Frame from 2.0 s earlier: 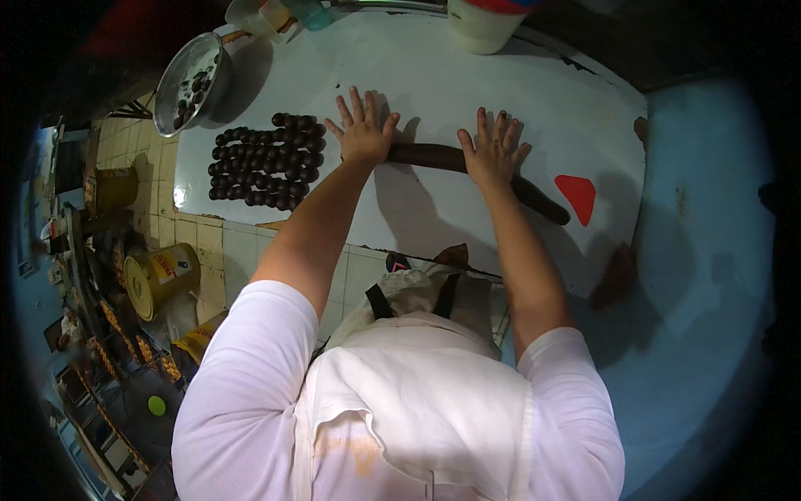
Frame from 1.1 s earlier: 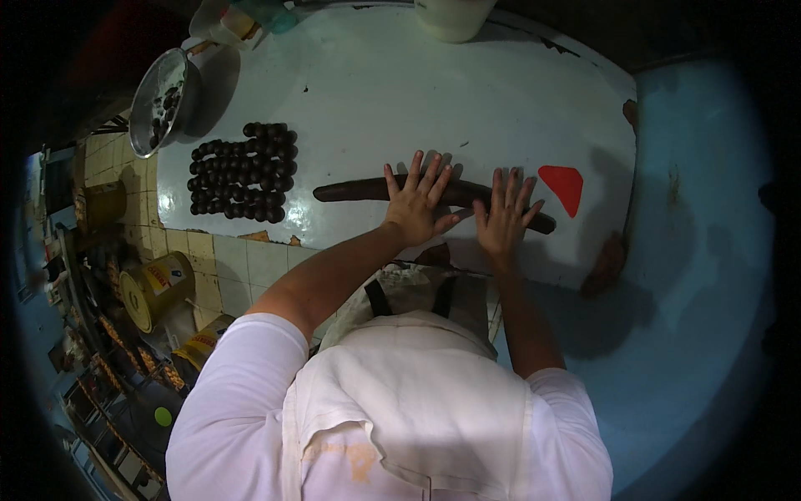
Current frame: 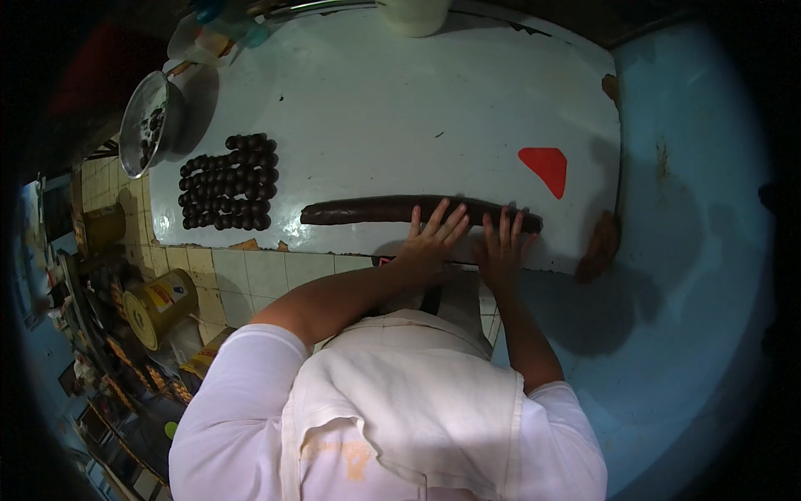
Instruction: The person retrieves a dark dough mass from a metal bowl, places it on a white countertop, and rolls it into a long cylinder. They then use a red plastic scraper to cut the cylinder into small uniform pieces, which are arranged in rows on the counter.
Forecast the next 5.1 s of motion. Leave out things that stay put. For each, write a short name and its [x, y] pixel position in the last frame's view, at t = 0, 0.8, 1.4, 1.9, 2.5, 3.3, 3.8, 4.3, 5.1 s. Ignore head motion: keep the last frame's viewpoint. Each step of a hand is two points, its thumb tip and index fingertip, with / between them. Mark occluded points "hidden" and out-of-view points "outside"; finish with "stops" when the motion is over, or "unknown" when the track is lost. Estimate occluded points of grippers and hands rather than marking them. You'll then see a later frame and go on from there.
long dark dough roll: [422, 209] [421, 212] [416, 147] [420, 208] [422, 201] [421, 204] [413, 212] [419, 215] [428, 203]
red plastic scraper: [547, 168] [547, 168] [547, 168] [545, 164] [473, 148] [476, 130] [474, 90] stops
left hand: [452, 270]/[466, 219] [414, 264]/[418, 215] [373, 132]/[350, 99] [383, 265]/[379, 222] [421, 258]/[419, 207] [422, 266]/[420, 218] [343, 218]/[322, 187] [379, 244]/[359, 201] [432, 255]/[429, 206]
right hand: [474, 243]/[487, 215] [459, 243]/[476, 212] [419, 116]/[439, 87] [522, 193]/[544, 175] [432, 230]/[438, 196] [450, 181]/[464, 154] [408, 209]/[412, 176] [409, 234]/[410, 197] [461, 236]/[467, 206]

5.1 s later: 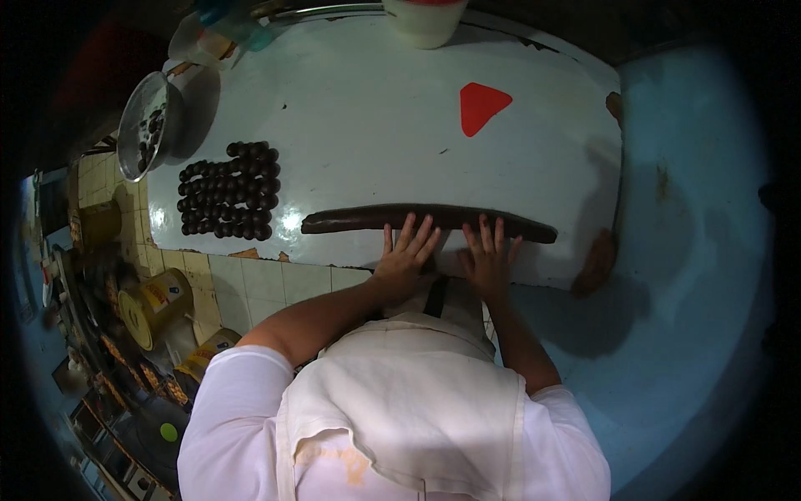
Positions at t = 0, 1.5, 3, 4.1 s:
long dark dough roll: [431, 217] [433, 198] [433, 241] [439, 206]
left hand: [433, 269]/[431, 220] [396, 227]/[388, 189] [371, 277]/[358, 238] [452, 255]/[462, 208]
right hand: [461, 250]/[468, 222] [475, 214]/[486, 186] [457, 269]/[471, 242] [480, 239]/[500, 213]

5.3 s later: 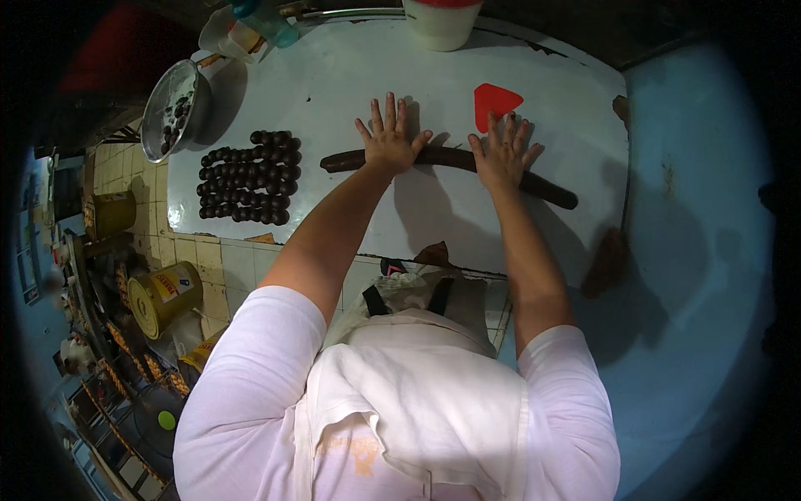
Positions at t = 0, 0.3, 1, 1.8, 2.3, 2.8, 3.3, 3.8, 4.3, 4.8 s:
long dark dough roll: [454, 158] [451, 200] [456, 166] [446, 170] [449, 205] [449, 204] [449, 205] [426, 203] stops
red plastic scraper: [494, 104] [494, 104] [494, 104] [494, 104] [494, 104] [494, 104] [390, 150] [408, 133] [339, 201] [333, 193]
left hand: [429, 140]/[403, 103] [417, 236]/[409, 189] [489, 177]/[476, 129] [399, 171]/[389, 129] [385, 252]/[377, 212] [329, 233]/[308, 199] [328, 240]/[316, 200] [328, 226]/[323, 183] [340, 207]/[342, 187] [340, 204]/[342, 190]
right hand: [471, 141]/[490, 115] [458, 221]/[473, 190] [507, 154]/[526, 132] [468, 168]/[485, 138] [468, 230]/[481, 201] [489, 145]/[505, 120] [396, 181]/[392, 153] [415, 147]/[422, 133] [347, 206]/[364, 191] [339, 208]/[353, 195]

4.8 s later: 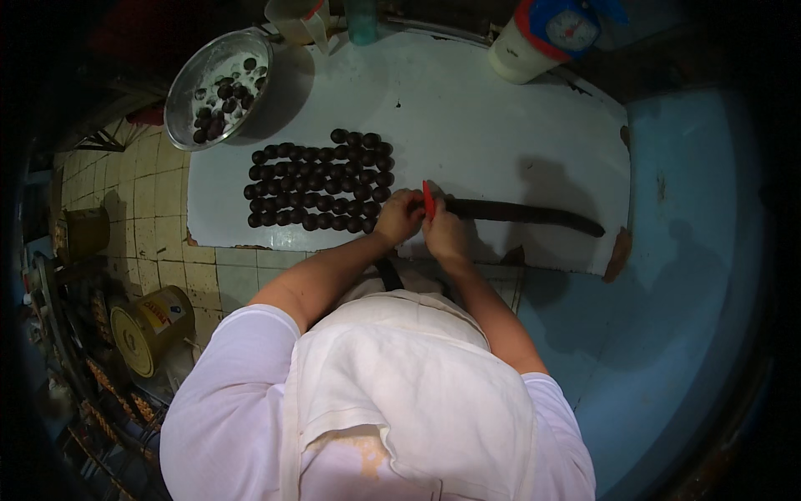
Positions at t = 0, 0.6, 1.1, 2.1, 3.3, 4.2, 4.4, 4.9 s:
red plastic scraper: [428, 200] [424, 199] [484, 222] [438, 205] [450, 207] [472, 200] [472, 205] [448, 201]
small dark dough end piece: hidden hidden [403, 194] [509, 136] stops
left hand: [420, 212]/[422, 198] [419, 214]/[417, 201] [416, 198]/[411, 186] [421, 209]/[419, 194] [430, 207]/[428, 191] [434, 207]/[435, 187] stops
right hand: [425, 215]/[434, 204] [423, 207]/[432, 193] [479, 228]/[482, 219] [432, 217]/[440, 213] [445, 216]/[451, 210] [462, 209]/[469, 205] [464, 212]/[471, 208] [444, 214]/[448, 212]

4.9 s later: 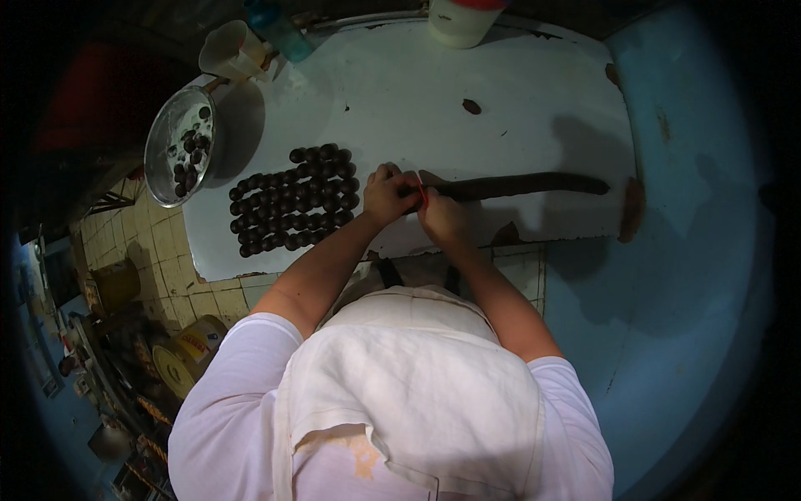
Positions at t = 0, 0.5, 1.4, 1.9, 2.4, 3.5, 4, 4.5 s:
long dark dough roll: [506, 185] [508, 184] [512, 183] [514, 183] [518, 184] [522, 183] stops
red plastic scraper: [422, 192] [450, 184] [429, 189] [456, 192] [439, 192] [454, 195] [444, 187] [480, 181]
left hand: [417, 198]/[412, 183] [422, 197]/[418, 177] [426, 197]/[421, 179] [438, 197]/[431, 179] [436, 197]/[429, 179] [438, 200]/[433, 180] [440, 194]/[435, 176] [452, 195]/[445, 172]
right hand: [424, 206]/[429, 201] [442, 197]/[451, 190] [430, 200]/[436, 193] [454, 204]/[459, 197] [440, 203]/[446, 197] [456, 208]/[457, 202] [448, 199]/[450, 195] [474, 192]/[480, 187]

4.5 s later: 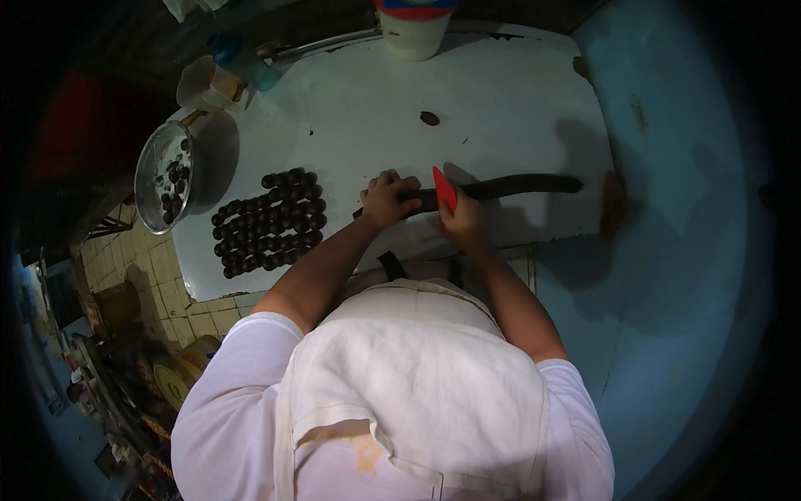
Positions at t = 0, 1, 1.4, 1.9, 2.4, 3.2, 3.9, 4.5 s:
long dark dough roll: [494, 188] [499, 185] [501, 186] [504, 186] [506, 185] [509, 186] [511, 185] [515, 184]
red plastic scraper: [444, 192] [442, 183] [435, 198] [428, 193] [446, 197] [471, 178] [444, 189] [472, 191]
left hand: [419, 207]/[412, 185] [422, 203]/[414, 185] [427, 205]/[419, 189] [424, 202]/[417, 183] [434, 203]/[426, 185] [437, 204]/[430, 184] [440, 200]/[435, 183] [451, 200]/[443, 182]
right hand: [438, 203]/[445, 197] [436, 197]/[446, 190] [436, 212]/[441, 209] [428, 202]/[433, 197] [447, 209]/[451, 206] [463, 185]/[470, 185] [446, 199]/[451, 197] [472, 195]/[476, 185]

